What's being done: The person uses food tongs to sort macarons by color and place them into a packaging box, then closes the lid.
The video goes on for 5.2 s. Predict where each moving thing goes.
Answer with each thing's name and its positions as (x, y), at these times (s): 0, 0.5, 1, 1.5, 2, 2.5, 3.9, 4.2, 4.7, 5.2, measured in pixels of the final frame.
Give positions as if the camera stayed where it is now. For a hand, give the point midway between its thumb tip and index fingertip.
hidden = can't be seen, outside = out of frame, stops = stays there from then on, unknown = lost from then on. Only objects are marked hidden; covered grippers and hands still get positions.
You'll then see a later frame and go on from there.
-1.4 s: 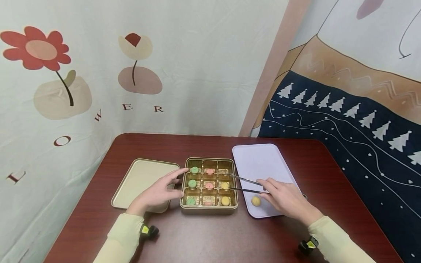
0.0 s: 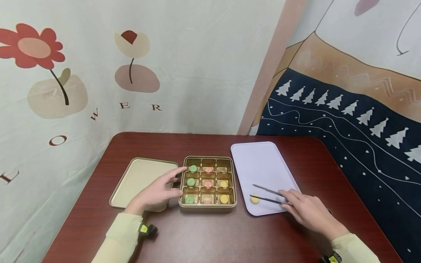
metal food tongs: (284, 199) (285, 205) (285, 205) (283, 205) (282, 202) (282, 187) (266, 171) (260, 170) (255, 170) (254, 171)
yellow macaron: (255, 199) (255, 199) (254, 197) (253, 197) (253, 192) (252, 176) (238, 162) (230, 162) (226, 163) (223, 170)
right hand: (275, 202) (276, 206) (275, 207) (274, 207) (272, 203) (272, 188) (256, 174) (249, 171) (244, 171) (244, 171)

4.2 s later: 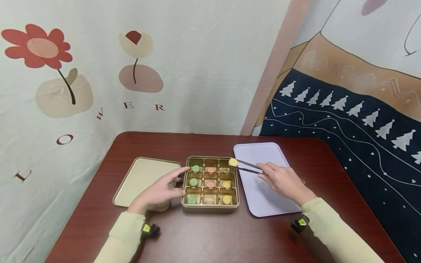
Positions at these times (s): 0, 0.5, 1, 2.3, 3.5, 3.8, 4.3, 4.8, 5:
metal food tongs: (262, 171) (258, 171) (257, 172) (282, 167) (324, 182) (325, 183) stops
yellow macaron: (233, 162) (228, 163) (225, 170) stops
right hand: (252, 172) (247, 172) (246, 172) (274, 168) (320, 186) (321, 188) (321, 189) (320, 186) (320, 183)

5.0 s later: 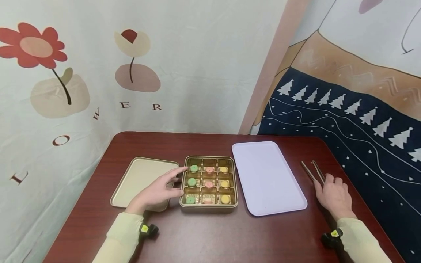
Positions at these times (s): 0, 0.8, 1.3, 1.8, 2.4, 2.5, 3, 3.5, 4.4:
left hand: (179, 180) (169, 172) (146, 172) (120, 174) (124, 178) (124, 180) (122, 179) (120, 178) (115, 173)
right hand: (318, 181) (279, 160) (229, 158) (187, 172) (178, 179) stops

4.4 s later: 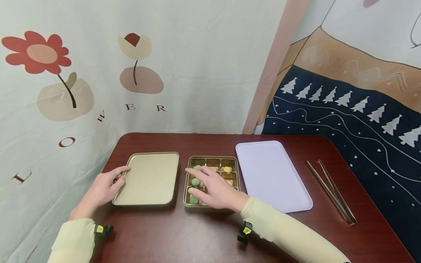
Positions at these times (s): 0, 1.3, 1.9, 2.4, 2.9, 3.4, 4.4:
square gold tin lid: (148, 178) (181, 171) (201, 174) (214, 174) (217, 175) (215, 172) (214, 162)
left hand: (119, 173) (150, 164) (170, 168) (183, 167) (185, 168) (181, 169) (181, 154)
right hand: (181, 181) (200, 164) (221, 167) (234, 169) (236, 167) (237, 169) (234, 156)

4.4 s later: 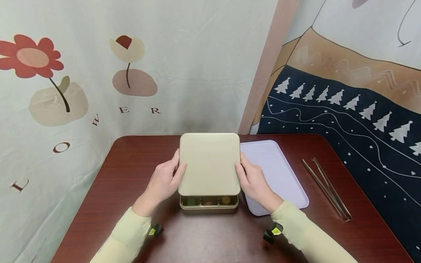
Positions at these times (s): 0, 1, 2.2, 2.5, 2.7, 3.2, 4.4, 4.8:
square gold tin lid: (210, 164) (210, 178) (208, 182) stops
left hand: (176, 156) (181, 177) (179, 173) (178, 174) (179, 174) (188, 163) unknown
right hand: (230, 157) (228, 168) (227, 172) (228, 172) (228, 172) (221, 164) (212, 171) (210, 182)

